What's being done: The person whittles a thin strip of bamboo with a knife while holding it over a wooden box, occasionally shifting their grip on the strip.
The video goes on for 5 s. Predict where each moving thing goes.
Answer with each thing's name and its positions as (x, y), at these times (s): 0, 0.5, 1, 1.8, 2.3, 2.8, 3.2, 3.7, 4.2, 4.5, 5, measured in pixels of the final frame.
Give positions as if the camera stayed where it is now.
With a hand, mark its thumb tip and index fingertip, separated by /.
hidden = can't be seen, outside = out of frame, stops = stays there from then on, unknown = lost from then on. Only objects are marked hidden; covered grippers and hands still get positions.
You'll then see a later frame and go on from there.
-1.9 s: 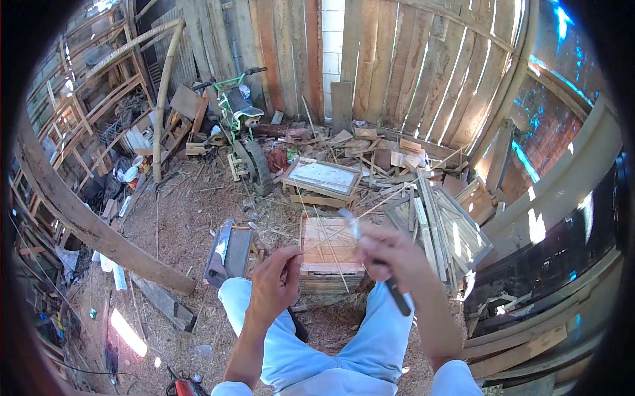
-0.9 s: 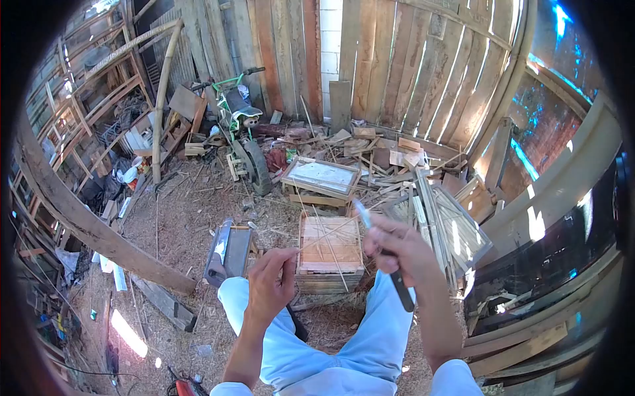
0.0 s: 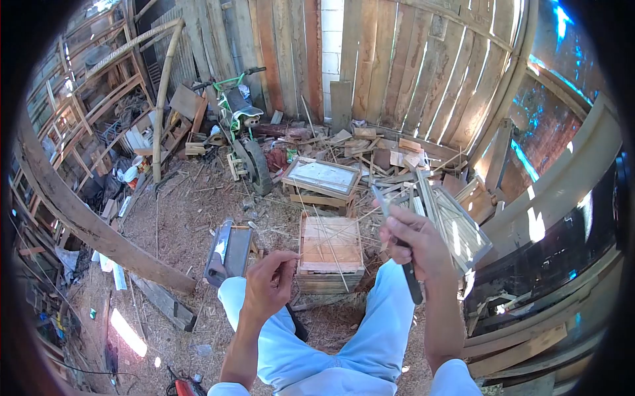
knife with dark handle: (398, 242) (403, 239) (375, 262) (393, 249) (371, 268) (380, 262) (406, 244) (384, 257) (383, 261) (390, 260) (411, 244)
thin bamboo strip: (349, 223) (351, 219) (360, 220) (358, 221) (359, 223) (358, 223) (358, 225) (361, 223) (362, 222) (362, 225) (363, 229)
left hand: (293, 258)/(296, 254) (290, 253)/(292, 252) (322, 251)/(323, 246) (317, 255)/(317, 252) (317, 256)/(317, 253) (311, 257)/(311, 258) (308, 259)/(308, 257) (323, 255)/(324, 253) (318, 258)/(318, 253) (317, 260)/(318, 253) (317, 263)/(318, 258)
right hand: (392, 220)/(378, 203) (397, 214)/(384, 201) (363, 242)/(349, 234) (388, 225)/(370, 213) (356, 251)/(344, 238) (373, 239)/(360, 225) (400, 219)/(386, 205) (376, 234)/(362, 219) (375, 237)/(361, 220) (383, 236)/(367, 221) (407, 221)/(391, 204)

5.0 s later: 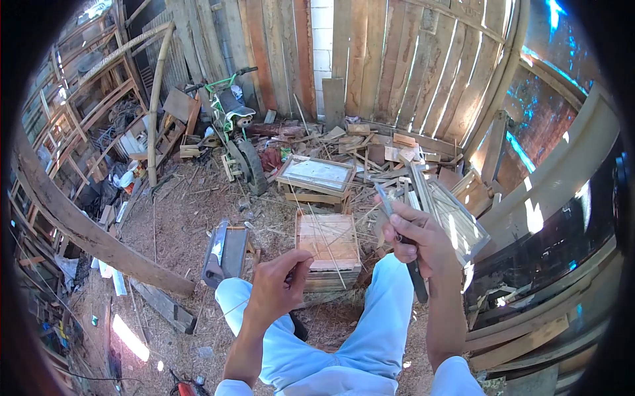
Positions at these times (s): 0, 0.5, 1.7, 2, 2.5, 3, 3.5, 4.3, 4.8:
knife with dark handle: (403, 240) (403, 242) (411, 236) (414, 233) (398, 242) (382, 254) (364, 275) (368, 269) (365, 277)
left hand: (308, 261)/(308, 256) (310, 263)/(310, 257) (310, 261)/(309, 258) (310, 257)/(311, 254) (311, 261)/(311, 257) (314, 261)/(315, 257) (320, 257)/(321, 253) (321, 256)/(323, 255) (326, 255)/(328, 254)
right hand: (397, 216)/(381, 199) (396, 219)/(378, 204) (404, 210)/(389, 198) (407, 207)/(392, 192) (389, 220)/(373, 206) (372, 235)/(356, 221) (353, 256)/(338, 241) (355, 251)/(339, 237) (351, 262)/(335, 247)

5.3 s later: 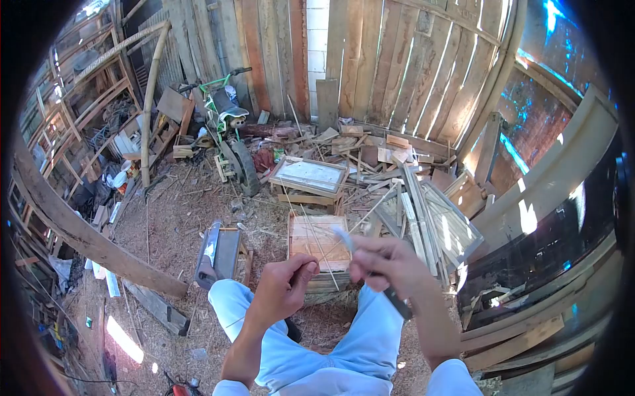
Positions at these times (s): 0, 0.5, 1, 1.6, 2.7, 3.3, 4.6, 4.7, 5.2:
knife with dark handle: (373, 272) (386, 251) (400, 240) (390, 255) (416, 239) (394, 231) (353, 240) (361, 237) (401, 217)
thin bamboo strip: (351, 230) (349, 230) (349, 230) (354, 229) (352, 234) (354, 219) (265, 211) (253, 216) (323, 222)
left hand: (315, 264)/(316, 262) (310, 267)/(311, 263) (308, 267)/(309, 262) (310, 266)/(311, 260) (310, 267)/(311, 262) (318, 252)/(318, 251) (258, 206)/(261, 207) (246, 208)/(250, 209) (278, 252)/(277, 249)
right hand: (360, 253)/(343, 240) (378, 228)/(362, 216) (393, 215)/(377, 201) (378, 234)/(363, 218) (409, 207)/(395, 192) (383, 202)/(371, 196) (339, 241)/(338, 242) (345, 237)/(344, 236) (361, 205)/(358, 196)

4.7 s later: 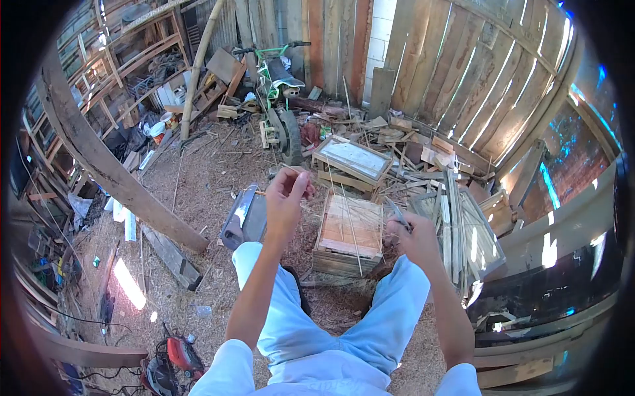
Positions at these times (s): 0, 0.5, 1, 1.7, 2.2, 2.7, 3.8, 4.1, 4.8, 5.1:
knife with dark handle: (407, 226) (447, 215) (377, 211) (382, 202) (369, 210) (370, 210) (381, 208) (377, 213) (383, 212) (376, 218)
thin bamboo strip: (310, 182) (375, 203) (395, 155) (388, 172) (374, 176) (378, 176) (384, 179) stops
left hand: (305, 173)/(308, 175) (324, 223)/(323, 221) (344, 210)/(345, 212) (351, 205)/(349, 204) (353, 205)/(353, 205) (352, 207)/(352, 206) (350, 212)/(350, 212) stops
right hand: (392, 223)/(391, 222) (414, 195)/(412, 186) (376, 205)/(370, 186) (376, 191)/(371, 185) (364, 201)/(356, 198) (364, 202)/(356, 200) (377, 194)/(371, 193) (371, 200)/(365, 198) (375, 199)/(369, 195) (370, 204)/(365, 200)

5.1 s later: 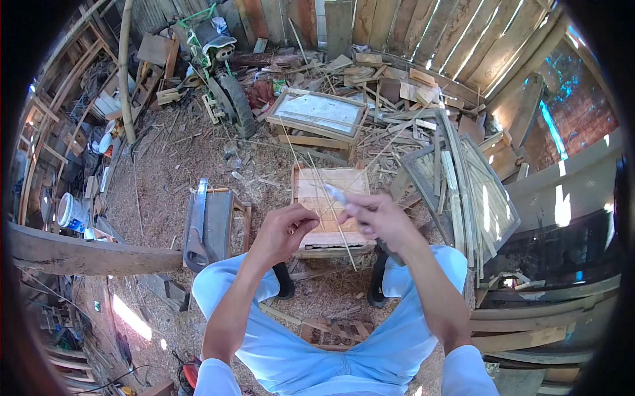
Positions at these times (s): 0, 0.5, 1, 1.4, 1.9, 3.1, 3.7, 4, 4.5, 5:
knife with dark handle: (363, 222) (375, 208) (377, 209) (373, 215) (382, 208) (383, 204) (358, 227) (356, 232) (380, 208) (379, 211)
right hand: (351, 204)/(342, 195) (362, 192)/(352, 187) (366, 188)/(354, 183) (364, 190)/(354, 191) (370, 185)/(359, 177) (372, 182)/(364, 170) (343, 209)/(331, 199) (345, 209)/(334, 199) (365, 190)/(356, 183) (367, 189)/(354, 182)

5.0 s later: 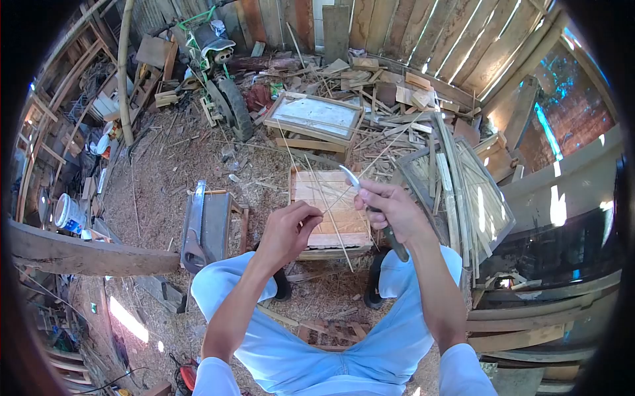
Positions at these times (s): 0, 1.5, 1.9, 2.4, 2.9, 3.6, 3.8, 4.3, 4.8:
knife with dark handle: (375, 211) (371, 216) (371, 215) (377, 211) (378, 212) (364, 225) (384, 207) (392, 203) (392, 204)
left hand: (319, 218)/(318, 214) (316, 219)/(315, 216) (315, 219)/(315, 216) (314, 219)/(314, 216) (315, 219)/(314, 216) (316, 218)/(315, 215) (315, 216)/(314, 213) (308, 214)/(307, 212) (305, 216)/(307, 212)
right hand: (363, 189)/(351, 183) (358, 193)/(348, 185) (356, 197)/(344, 190) (365, 190)/(354, 181) (366, 191)/(355, 184) (349, 205)/(339, 197) (373, 183)/(362, 176) (384, 180)/(374, 168) (386, 179)/(376, 165)

